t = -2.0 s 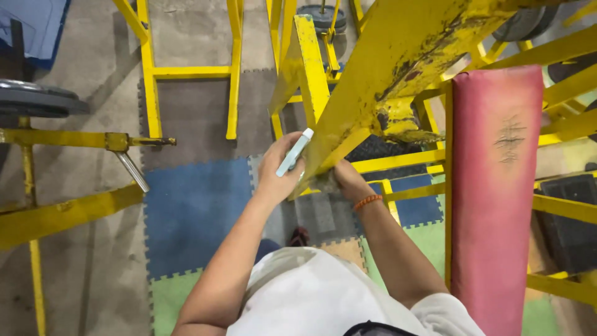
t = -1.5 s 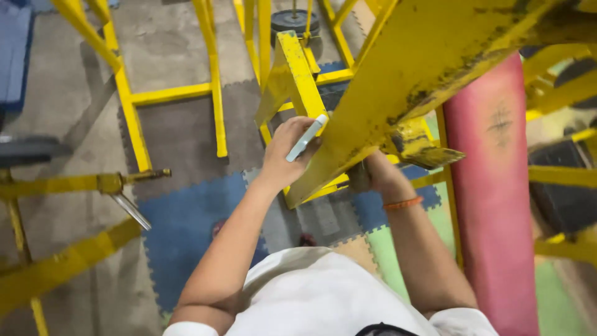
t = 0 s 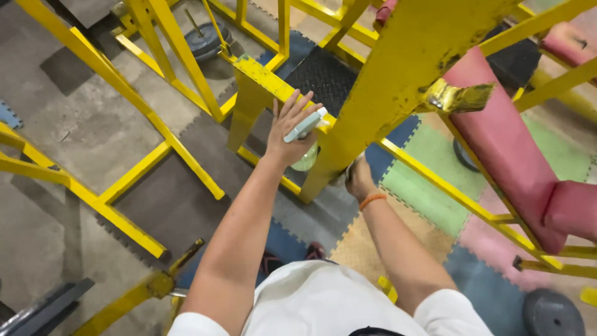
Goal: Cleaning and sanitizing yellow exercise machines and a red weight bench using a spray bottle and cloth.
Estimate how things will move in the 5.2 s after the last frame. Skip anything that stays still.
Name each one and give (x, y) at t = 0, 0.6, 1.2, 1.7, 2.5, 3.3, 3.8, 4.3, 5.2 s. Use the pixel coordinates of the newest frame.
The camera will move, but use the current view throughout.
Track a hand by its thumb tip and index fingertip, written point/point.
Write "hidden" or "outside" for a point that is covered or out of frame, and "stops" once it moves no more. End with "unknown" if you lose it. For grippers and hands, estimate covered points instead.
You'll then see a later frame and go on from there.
green spray bottle with pale blue trigger head: (304, 140) (310, 137) (301, 130) (296, 127) (296, 127) (295, 129) (291, 130) (293, 131) (297, 133)
gray cleaning cloth: (346, 173) (384, 140) (356, 163) (368, 168) (374, 165) (364, 129) (413, 12) (360, 117) (347, 119)
left hand: (313, 133)/(322, 104) (317, 129)/(325, 103) (311, 132)/(322, 97) (305, 128)/(318, 94) (302, 128)/(320, 95) (301, 130)/(318, 97) (299, 126)/(313, 98) (301, 126)/(312, 96) (304, 129)/(310, 103)
right hand: (379, 128)/(359, 128) (408, 104)/(394, 102) (369, 157)/(374, 141) (362, 163)/(352, 160) (358, 152)/(358, 153) (338, 138)/(340, 115) (380, 9)/outside (340, 128)/(335, 102) (332, 133)/(324, 108)

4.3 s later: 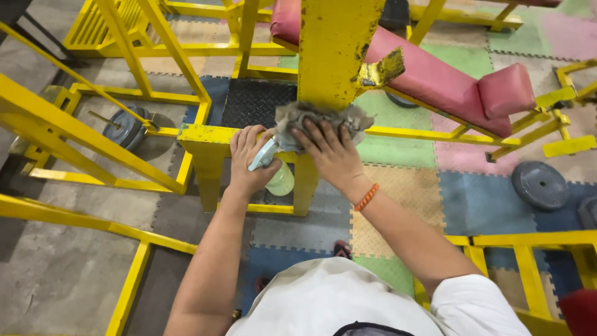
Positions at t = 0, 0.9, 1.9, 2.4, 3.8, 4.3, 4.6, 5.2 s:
green spray bottle with pale blue trigger head: (273, 168) (275, 167) (274, 168) (273, 168) (271, 164) (270, 168) (239, 175) (197, 162)
gray cleaning cloth: (322, 126) (312, 133) (315, 59) outside hidden (319, 52) (301, 125) (242, 131)
left hand: (277, 160)/(273, 132) (280, 161)/(272, 137) (282, 162)/(277, 131) (279, 161)/(274, 130) (276, 159)/(274, 127) (274, 167)/(275, 130) (248, 171)/(250, 144) (205, 154)/(188, 114)
right hand: (310, 144)/(296, 126) (307, 151)/(288, 136) (288, 98)/(277, 61) (276, 24)/outside unknown

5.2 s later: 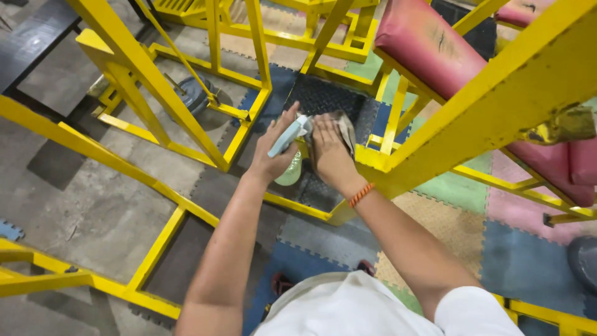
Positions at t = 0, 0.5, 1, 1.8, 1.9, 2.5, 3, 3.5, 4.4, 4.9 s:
green spray bottle with pale blue trigger head: (288, 151) (284, 150) (284, 145) (283, 149) (281, 147) (272, 139) (269, 135) (272, 137) (268, 132) (256, 131)
gray cleaning cloth: (336, 132) (354, 148) (324, 140) (310, 132) (311, 133) (314, 133) (315, 135) (315, 133) (312, 133) (319, 127)
left hand: (296, 145)/(296, 103) (293, 150)/(297, 110) (292, 149)/(297, 112) (291, 140)/(290, 121) (292, 139)/(291, 123) (286, 136)/(293, 117) (282, 133)/(292, 111) (284, 130)/(291, 117) (282, 130)/(293, 100) (266, 133)/(284, 100)
right hand: (310, 146)/(313, 121) (345, 174)/(339, 143) (305, 155)/(307, 120) (302, 152)/(315, 125) (301, 156)/(316, 126) (298, 156)/(313, 131) (298, 154)/(313, 130) (300, 153)/(315, 128) (302, 151)/(312, 122) (290, 157)/(295, 116)

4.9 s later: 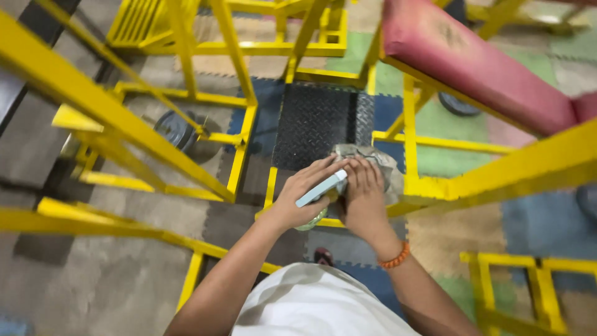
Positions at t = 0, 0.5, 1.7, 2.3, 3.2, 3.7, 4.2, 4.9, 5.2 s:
green spray bottle with pale blue trigger head: (315, 199) (304, 194) (258, 214) (236, 222) (239, 226) (238, 222) (242, 222) (240, 221) (251, 222)
gray cleaning cloth: (370, 169) (417, 183) (368, 178) (314, 191) (297, 195) (282, 207) (273, 217) (280, 198) (292, 192)
left hand: (325, 197)/(342, 160) (315, 197)/(337, 161) (263, 218)/(274, 196) (241, 225)/(247, 205) (245, 227)/(251, 209) (244, 221)/(249, 206) (248, 221)/(252, 208) (247, 223)/(255, 207) (260, 224)/(268, 207)
right hand: (340, 204)/(344, 164) (395, 210)/(404, 173) (351, 209)/(345, 168) (324, 201)/(306, 194) (300, 204)/(295, 193) (281, 210)/(282, 205) (269, 223)/(271, 218) (279, 207)/(280, 200) (291, 212)/(287, 197)

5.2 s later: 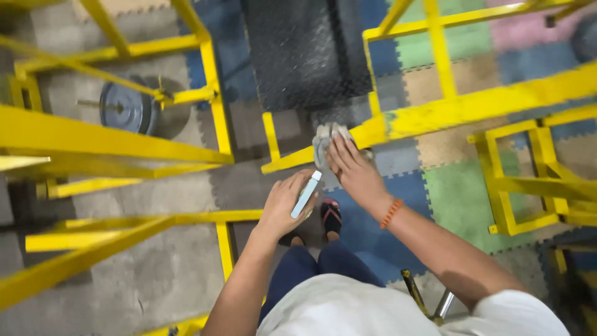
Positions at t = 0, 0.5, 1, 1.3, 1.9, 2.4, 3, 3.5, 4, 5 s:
green spray bottle with pale blue trigger head: (304, 198) (367, 190) (376, 182) (383, 193) (402, 182) (467, 157) (460, 151) (463, 146) (467, 157) (256, 206)
gray cleaning cloth: (331, 145) (466, 174) (431, 121) (414, 135) (440, 124) (504, 120) (442, 129) (415, 135) (435, 131) (395, 101)
left hand: (316, 196)/(317, 174) (377, 195)/(375, 170) (382, 187)/(383, 157) (390, 190)/(399, 168) (421, 182)/(433, 156) (471, 163)/(489, 135) (466, 149)/(473, 126) (475, 141)/(475, 123) (479, 147)/(476, 131) (266, 199)/(268, 177)
right hand: (338, 167)/(328, 151) (478, 181)/(483, 166) (425, 144)/(423, 129) (417, 137)/(414, 125) (412, 142)/(441, 124) (535, 112)/(497, 103) (469, 112)/(453, 104) (436, 121)/(423, 114) (442, 124)/(437, 116) (393, 92)/(407, 95)

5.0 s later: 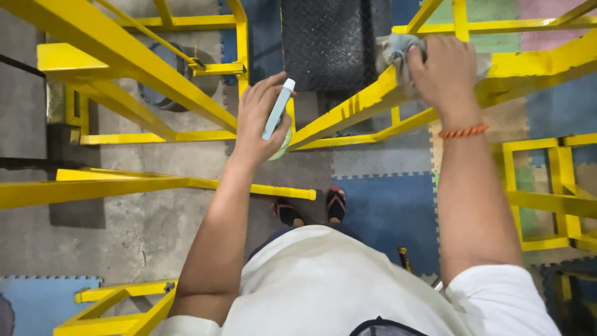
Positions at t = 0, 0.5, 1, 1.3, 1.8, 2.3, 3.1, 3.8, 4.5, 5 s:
green spray bottle with pale blue trigger head: (278, 122) (246, 118) (230, 92) (243, 53) (234, 22) (243, 1) (277, 25) outside outside outside
gray cleaning cloth: (415, 58) (418, 38) (411, 38) (409, 37) (396, 19) (393, 6) outside (442, 25) outside outside
left hand: (287, 118)/(292, 95) (254, 113)/(258, 91) (237, 86)/(242, 65) (248, 53)/(252, 31) (241, 22)/(246, 1) outside (284, 27)/(291, 12) outside outside outside
right hand: (415, 48)/(427, 55) (424, 15)/(436, 43) (418, 11)/(431, 47) (402, 19)/(426, 45) (400, 6)/(409, 34) outside/(407, 20) outside/(437, 0) (451, 16)/(456, 40) outside outside

